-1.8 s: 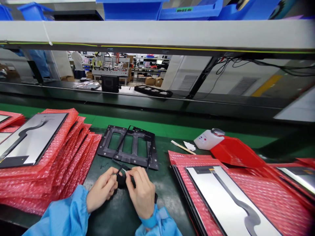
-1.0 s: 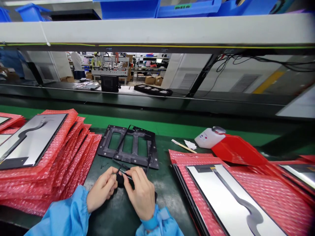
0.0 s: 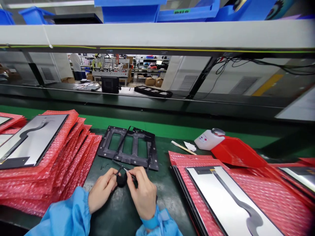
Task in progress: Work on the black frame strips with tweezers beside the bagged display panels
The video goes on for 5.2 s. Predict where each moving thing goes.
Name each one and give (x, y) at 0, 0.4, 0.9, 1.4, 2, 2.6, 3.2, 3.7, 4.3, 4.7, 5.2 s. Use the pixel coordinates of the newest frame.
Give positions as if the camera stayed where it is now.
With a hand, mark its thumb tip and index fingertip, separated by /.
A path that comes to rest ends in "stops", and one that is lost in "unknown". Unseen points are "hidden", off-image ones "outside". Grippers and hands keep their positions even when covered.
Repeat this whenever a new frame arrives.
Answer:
metal tweezers: (131, 174) (127, 179) (136, 174) (129, 174) (125, 177) (125, 176) (129, 175) (137, 172) (148, 171) (140, 172) (127, 173)
left hand: (117, 175)/(120, 177) (117, 173)/(118, 176) (109, 167)/(107, 169) (114, 177)/(118, 173) (116, 174)/(121, 172) (117, 174)/(122, 173) (117, 175)/(120, 164) stops
right hand: (130, 174)/(129, 174) (124, 178)/(123, 177) (132, 171)/(133, 172) (126, 175)/(125, 173) (124, 176)/(122, 176) (123, 176)/(122, 178) (127, 174)/(126, 176) (134, 170)/(133, 172) (145, 168)/(145, 170) (137, 170)/(137, 172) (126, 174)/(126, 174)

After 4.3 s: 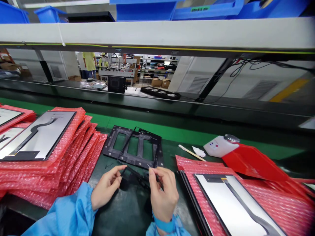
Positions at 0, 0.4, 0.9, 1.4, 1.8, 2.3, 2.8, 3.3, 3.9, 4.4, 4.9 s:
metal tweezers: (156, 174) (146, 174) (133, 175) (132, 176) (135, 174) (142, 173) (137, 176) (128, 178) (148, 175) (154, 173) (155, 173)
thin black panel frame with flex cable: (124, 205) (124, 204) (123, 205) (124, 206) (124, 205) (124, 206) (124, 204) (120, 207) (121, 207) (121, 207) (118, 211)
left hand: (122, 175)/(125, 165) (122, 175)/(125, 164) (122, 176)/(125, 165) (122, 176)/(125, 165) (122, 176)/(125, 165) (122, 177)/(126, 166) (122, 176)/(125, 168) (118, 168)/(117, 175) (104, 160)/(106, 160) (117, 183)/(117, 175) (109, 187)/(113, 181)
right hand: (152, 170)/(152, 172) (143, 172)/(143, 174) (132, 175)/(131, 175) (130, 174)/(130, 176) (134, 172)/(134, 177) (139, 171)/(139, 174) (133, 174)/(134, 177) (128, 178)/(126, 177) (144, 172)/(143, 170) (150, 171)/(149, 169) (149, 170)/(149, 172)

